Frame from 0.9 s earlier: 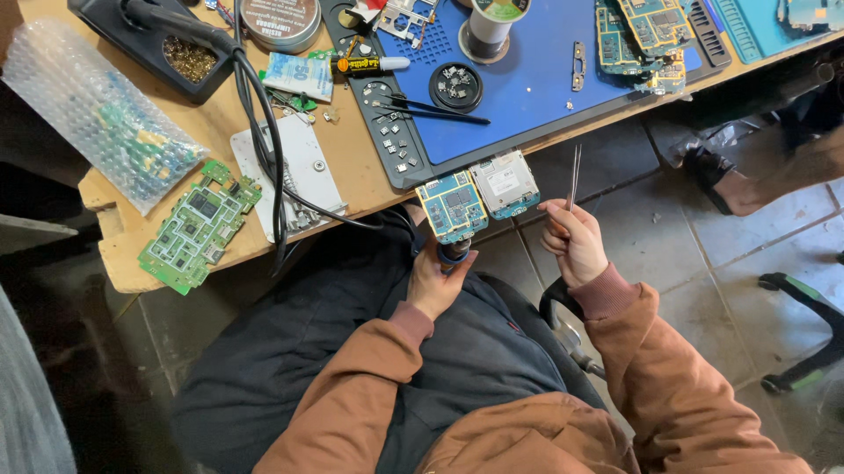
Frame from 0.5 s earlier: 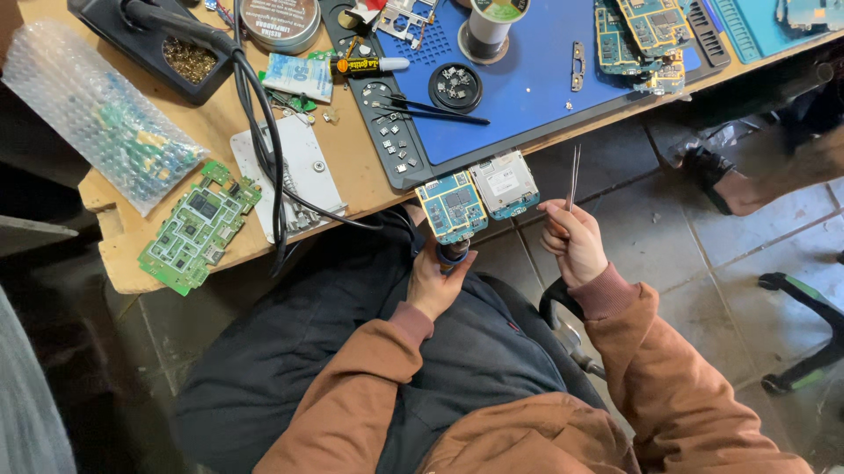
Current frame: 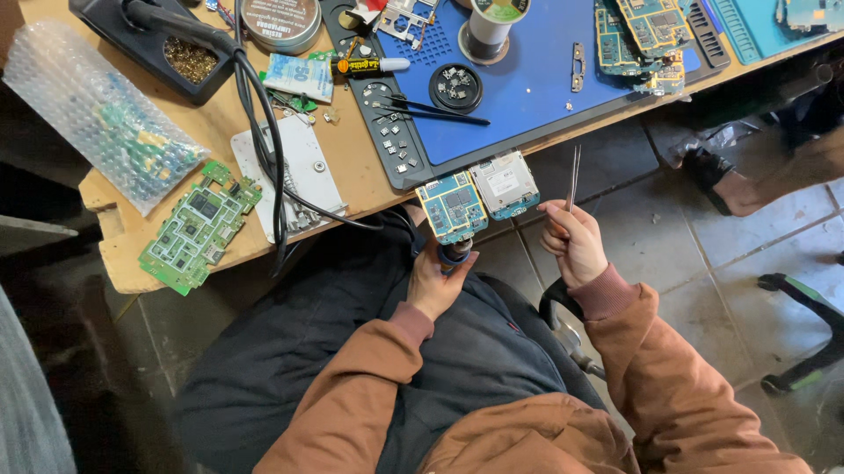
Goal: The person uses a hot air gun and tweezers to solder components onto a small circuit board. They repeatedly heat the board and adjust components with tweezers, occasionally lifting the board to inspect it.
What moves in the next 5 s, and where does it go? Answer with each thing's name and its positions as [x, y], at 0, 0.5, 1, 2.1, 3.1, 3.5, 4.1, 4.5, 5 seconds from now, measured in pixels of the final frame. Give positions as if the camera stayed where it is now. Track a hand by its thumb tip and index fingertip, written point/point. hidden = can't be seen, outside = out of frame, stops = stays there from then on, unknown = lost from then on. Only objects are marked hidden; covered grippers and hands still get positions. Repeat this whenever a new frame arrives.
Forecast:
silver metal tweezers: [572, 188] [573, 188] [573, 189] [572, 187] [599, 258] [551, 294] [491, 333] [487, 348] [493, 335]
right hand: [550, 208]/[542, 208] [550, 208]/[540, 208] [550, 208]/[540, 208] [550, 207]/[541, 207] [600, 279]/[571, 280] [541, 326]/[536, 299] [503, 348]/[499, 329] [486, 361]/[485, 356] [489, 362]/[486, 359]

